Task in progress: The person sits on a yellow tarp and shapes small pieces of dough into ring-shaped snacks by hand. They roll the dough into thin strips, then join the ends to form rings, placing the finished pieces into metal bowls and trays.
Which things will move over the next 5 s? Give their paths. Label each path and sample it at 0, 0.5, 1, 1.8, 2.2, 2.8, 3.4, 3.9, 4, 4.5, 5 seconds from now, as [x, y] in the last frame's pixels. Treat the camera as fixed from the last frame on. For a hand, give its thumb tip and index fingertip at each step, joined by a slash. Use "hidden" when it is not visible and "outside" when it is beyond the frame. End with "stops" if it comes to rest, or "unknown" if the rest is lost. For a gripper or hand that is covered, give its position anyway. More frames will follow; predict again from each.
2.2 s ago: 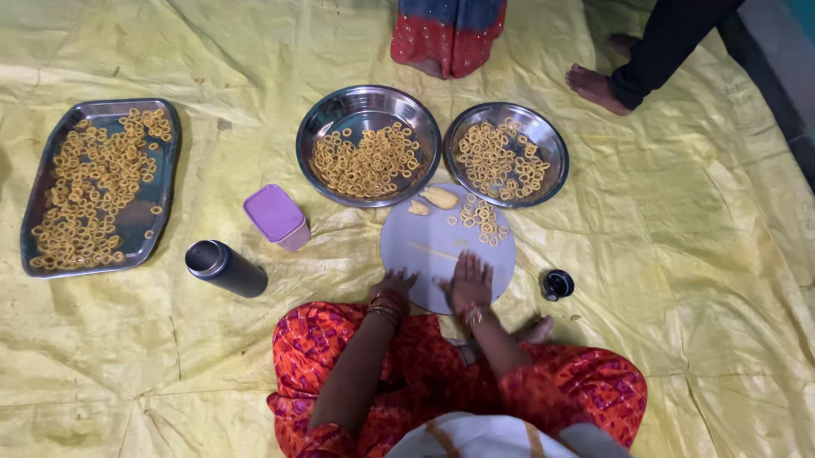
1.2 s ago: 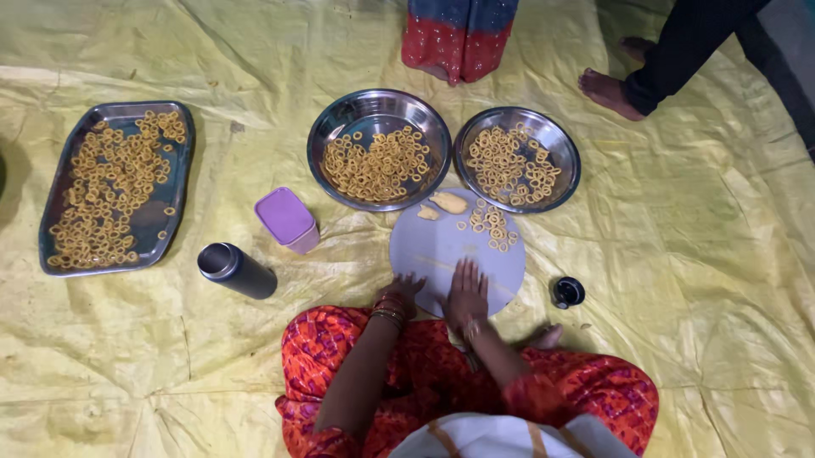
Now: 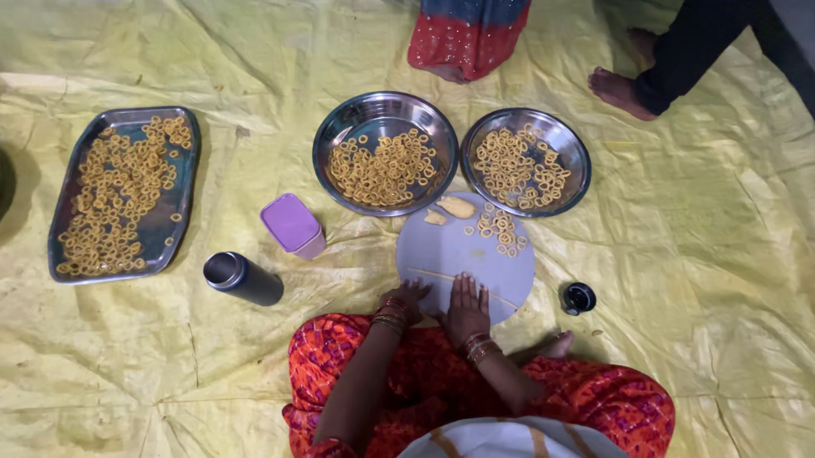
thin dough strip: [463, 281] [465, 277] [466, 279] [468, 263] [467, 271] [462, 263] stops
left hand: [419, 314]/[431, 284] [420, 311]/[431, 282] [431, 311]/[430, 281] [388, 302]/[409, 280] [396, 300]/[411, 276] stops
right hand: [435, 312]/[459, 276] [434, 310]/[457, 272] [431, 311]/[455, 276] [430, 273]/[459, 246] [426, 295]/[455, 262] [423, 275]/[453, 247] [421, 271]/[451, 243] [418, 268]/[442, 241] [419, 274]/[442, 243] stops

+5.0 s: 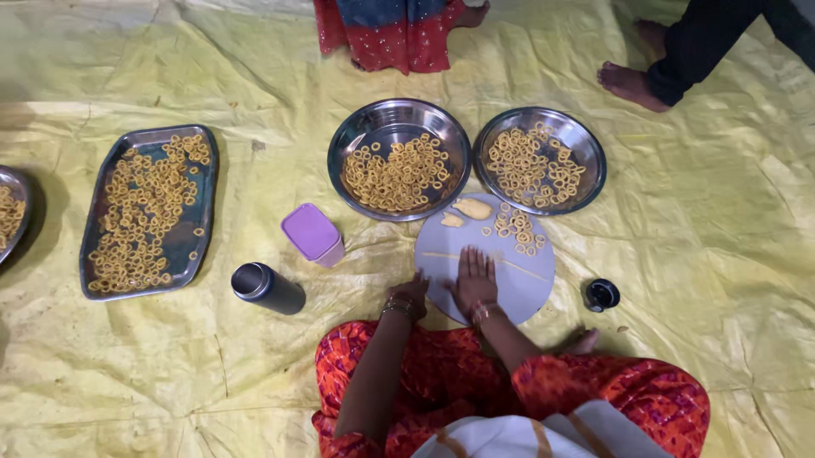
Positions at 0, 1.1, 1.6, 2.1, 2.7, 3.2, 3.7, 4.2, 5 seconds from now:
thin dough strip: [484, 260] [484, 275] [490, 276] [485, 282] [475, 294] [467, 296] [474, 302] stops
left hand: [421, 307]/[430, 277] [421, 308]/[425, 281] [474, 327]/[467, 321] [505, 325]/[503, 319] [478, 319]/[477, 321] [490, 324]/[490, 314] [481, 305]/[476, 290] [485, 307]/[490, 296] [484, 318]/[493, 290]
right hand: [443, 280]/[467, 248] [526, 303]/[537, 294] [539, 300]/[539, 297] [502, 331]/[501, 328] [495, 325]/[494, 309] [495, 323]/[489, 316] [500, 317]/[492, 311] [496, 322]/[493, 316] [498, 321]/[490, 318]

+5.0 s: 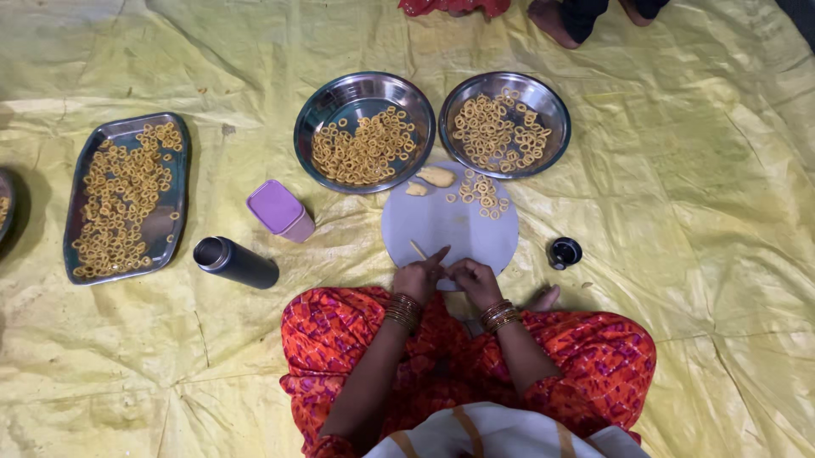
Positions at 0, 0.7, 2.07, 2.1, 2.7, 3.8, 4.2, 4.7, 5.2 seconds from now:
thin dough strip: [436, 263] [444, 259] [436, 260] [436, 260] [444, 254] [453, 257] [469, 254] [461, 251] [463, 260]
left hand: [440, 272]/[447, 244] [437, 274]/[432, 249] [436, 271]/[433, 252] [434, 271]/[433, 251] [424, 267]/[427, 257] [464, 256]/[465, 242] [467, 243]/[465, 228] [450, 250]/[447, 237] [457, 257]/[454, 243]
right hand: [457, 276]/[449, 273] [476, 251]/[468, 246] [450, 269]/[442, 267] [450, 270]/[442, 268] [475, 228]/[472, 218] [466, 274]/[460, 252] [483, 261]/[476, 250] [474, 259]/[474, 252] [465, 266]/[463, 258]

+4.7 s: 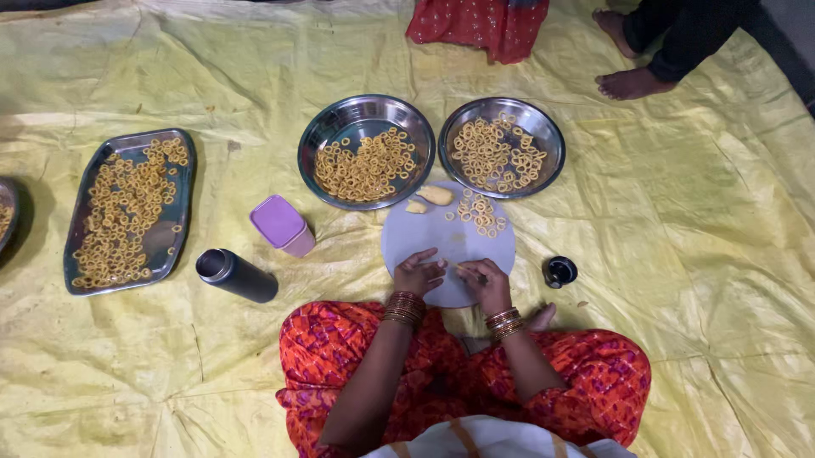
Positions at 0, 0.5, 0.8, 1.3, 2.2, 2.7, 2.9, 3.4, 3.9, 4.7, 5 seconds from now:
left hand: [440, 264]/[437, 252] [446, 271]/[443, 258] [446, 275]/[446, 260] [446, 279]/[445, 266] [437, 279]/[439, 266] [440, 281]/[439, 265] [440, 278]/[441, 264] [439, 277]/[441, 263] [439, 279]/[431, 258] stops
right hand: [463, 273]/[463, 267] [453, 280]/[452, 271] [453, 277]/[454, 269] [460, 271]/[457, 265] [457, 265]/[451, 255] [452, 278]/[446, 271] [453, 275]/[448, 274] [454, 275]/[449, 271] stops

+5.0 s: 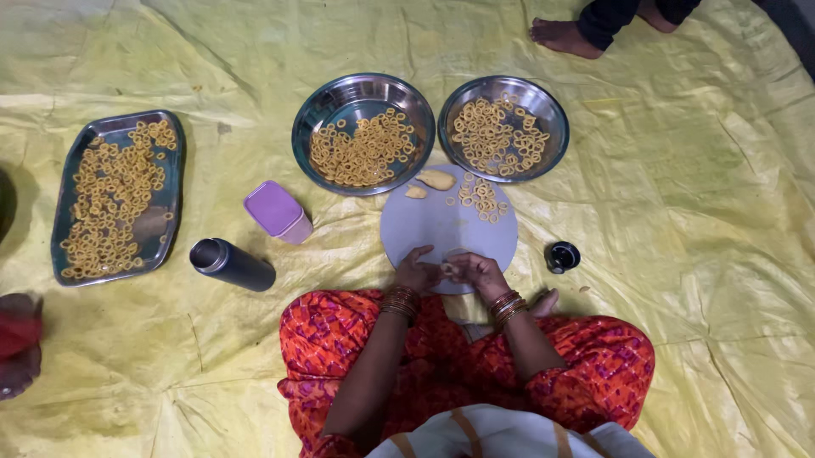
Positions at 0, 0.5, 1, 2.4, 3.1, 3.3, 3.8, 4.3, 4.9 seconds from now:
thin dough strip: [451, 274] [474, 264] [476, 261] [437, 254] [440, 248] [439, 257] [435, 261] [442, 259] [432, 265]
small dough ring: [448, 268] [469, 239] [488, 197] hidden hidden hidden hidden hidden hidden
left hand: [439, 268]/[431, 248] [416, 266]/[407, 243] [406, 262]/[401, 244] [426, 257]/[431, 251] [428, 263]/[429, 258] [423, 256]/[424, 249] [428, 263]/[431, 252] stops
right hand: [458, 269]/[449, 260] [478, 239]/[474, 231] [492, 193]/[483, 186] [449, 252]/[444, 249] [451, 250]/[451, 245] [443, 262]/[444, 257] [426, 264]/[426, 258] [457, 255]/[451, 250] [434, 264]/[427, 261]

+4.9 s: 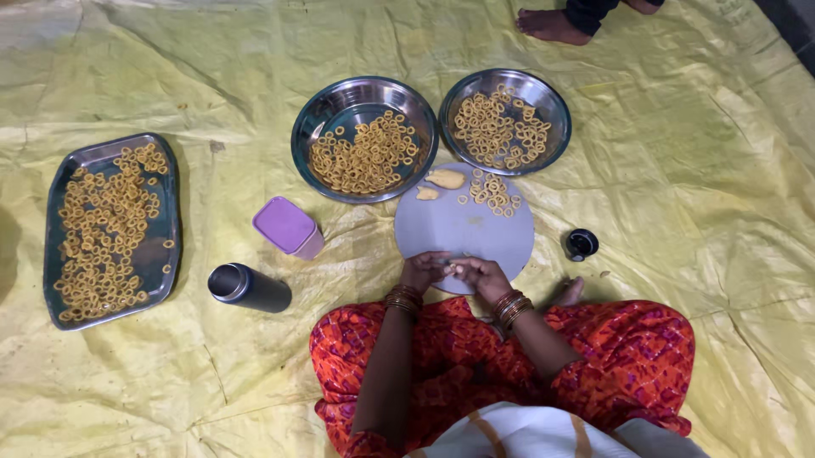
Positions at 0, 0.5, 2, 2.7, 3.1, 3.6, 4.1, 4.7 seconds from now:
thin dough strip: [455, 268] [480, 265] [467, 232] [467, 253] [472, 241] [473, 236] [473, 237] hidden
small dough ring: [450, 268] [472, 234] hidden hidden hidden hidden hidden hidden
left hand: [449, 270]/[447, 256] [443, 271]/[432, 257] [423, 266]/[414, 248] [433, 284]/[418, 244] [429, 269]/[419, 244] [422, 262]/[417, 246] [423, 266]/[417, 246] [435, 288]/[419, 245]
right hand: [459, 268]/[451, 265] [479, 235]/[474, 229] [442, 249]/[462, 215] [442, 286]/[456, 247] [452, 258]/[478, 223] [456, 249]/[484, 218] [454, 251]/[484, 220] [442, 269]/[450, 235]

